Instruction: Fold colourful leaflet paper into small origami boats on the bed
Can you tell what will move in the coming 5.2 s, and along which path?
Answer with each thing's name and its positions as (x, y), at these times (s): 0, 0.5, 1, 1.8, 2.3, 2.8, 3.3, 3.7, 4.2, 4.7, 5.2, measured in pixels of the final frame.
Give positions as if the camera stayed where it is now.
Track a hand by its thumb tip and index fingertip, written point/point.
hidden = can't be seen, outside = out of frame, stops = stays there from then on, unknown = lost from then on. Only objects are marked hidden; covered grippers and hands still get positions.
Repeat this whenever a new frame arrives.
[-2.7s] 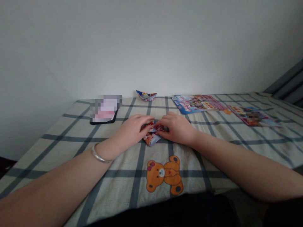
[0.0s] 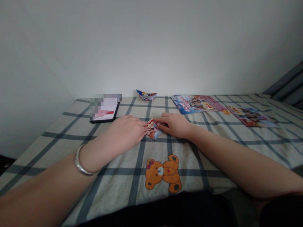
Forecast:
left hand: (147, 132)/(148, 132) (143, 131)/(140, 132) (150, 134)/(153, 129) (151, 134)/(155, 128) (151, 134)/(154, 129) (151, 135)/(153, 130) (151, 135)/(155, 129) (152, 134)/(155, 129) (152, 135)/(155, 129) (154, 134)/(155, 129) (150, 129)/(152, 118)
right hand: (157, 126)/(152, 121) (157, 126)/(152, 120) (157, 126)/(152, 121) (157, 126)/(152, 121) (160, 127)/(156, 127) (164, 127)/(162, 129) (168, 127)/(164, 129) (169, 127)/(165, 129) (170, 128)/(166, 130) (173, 127)/(168, 130) (160, 130)/(160, 125)

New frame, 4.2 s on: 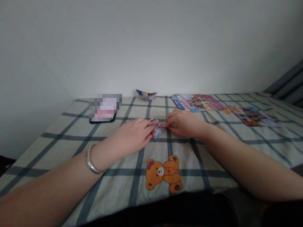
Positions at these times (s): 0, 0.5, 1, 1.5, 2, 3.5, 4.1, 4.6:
partly folded colourful leaflet paper: (156, 128) (157, 128) (153, 129) (150, 133) (157, 122) (156, 129) (155, 126) (156, 126)
left hand: (152, 135)/(155, 129) (154, 134)/(155, 129) (150, 129)/(152, 118) (150, 126)/(148, 124) (147, 119)/(148, 117) (151, 137)/(147, 135) (151, 132)/(146, 134) (150, 129)/(149, 129)
right hand: (170, 127)/(166, 130) (173, 127)/(168, 130) (161, 130)/(160, 125) (158, 130)/(156, 121) (160, 130)/(157, 124) (160, 138)/(162, 134) (161, 131)/(162, 132) (159, 127)/(159, 129)

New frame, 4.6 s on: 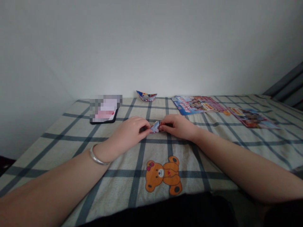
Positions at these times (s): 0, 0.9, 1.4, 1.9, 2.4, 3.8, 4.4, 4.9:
left hand: (150, 131)/(149, 130) (149, 130)/(149, 127) (149, 130)/(152, 127) (152, 133)/(150, 133) (151, 133)/(150, 133) (152, 130)/(156, 127) stops
right hand: (160, 128)/(159, 130) (159, 128)/(160, 127) (159, 126)/(161, 127) (167, 131)/(165, 134) (167, 127)/(165, 129) (163, 130)/(158, 126) (162, 129)/(156, 124) (162, 128)/(157, 123)

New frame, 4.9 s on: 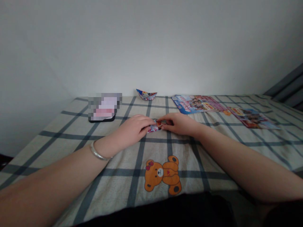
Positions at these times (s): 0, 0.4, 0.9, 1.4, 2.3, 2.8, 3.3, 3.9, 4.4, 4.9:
left hand: (151, 128)/(157, 125) (150, 129)/(156, 127) (151, 135)/(159, 129) (153, 143)/(159, 129) (154, 139)/(158, 130) (152, 137)/(158, 130) (152, 137)/(158, 130) (153, 138)/(159, 128) (153, 137)/(156, 130) (151, 135)/(150, 134)
right hand: (162, 128)/(157, 122) (161, 128)/(157, 123) (162, 128)/(158, 123) (164, 128)/(159, 131) (162, 132)/(162, 133) (170, 128)/(170, 130) unknown

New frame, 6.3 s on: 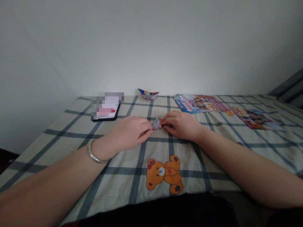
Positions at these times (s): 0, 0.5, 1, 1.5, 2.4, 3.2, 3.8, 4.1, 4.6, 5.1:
partly folded colourful leaflet paper: (157, 124) (157, 124) (157, 124) (159, 118) (160, 119) (163, 121) (164, 122) (163, 123) (160, 127) (159, 129)
left hand: (152, 131)/(151, 132) (151, 130)/(150, 133) (152, 131)/(155, 128) (151, 133)/(161, 117) (152, 132)/(160, 123) (153, 133)/(163, 124) (153, 133)/(161, 127) (151, 133)/(159, 127) (152, 130)/(154, 130) (152, 132)/(155, 129)
right hand: (164, 127)/(162, 126) (164, 126)/(163, 125) (165, 126)/(162, 125) (168, 121)/(164, 119) (164, 122)/(161, 118) (163, 120)/(160, 117) (164, 121)/(163, 123) (164, 119)/(161, 117) (162, 123)/(163, 124) (163, 126)/(159, 127)

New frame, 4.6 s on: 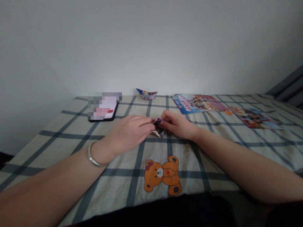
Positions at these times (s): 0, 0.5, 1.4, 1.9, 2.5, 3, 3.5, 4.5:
partly folded colourful leaflet paper: (159, 127) (157, 129) (154, 130) (153, 130) (145, 132) (148, 131) (152, 129) (155, 126)
left hand: (150, 131)/(152, 130) (151, 132)/(154, 129) (148, 132)/(154, 129) (147, 129)/(152, 125) (145, 126)/(151, 121) (146, 125)/(150, 119) (150, 125)/(153, 123) (151, 128)/(150, 126)
right hand: (161, 123)/(162, 124) (161, 126)/(158, 127) (160, 135)/(159, 130) (158, 134)/(158, 131) (158, 131)/(152, 129) (156, 138)/(149, 128) (154, 137)/(155, 129) (156, 128)/(157, 127)

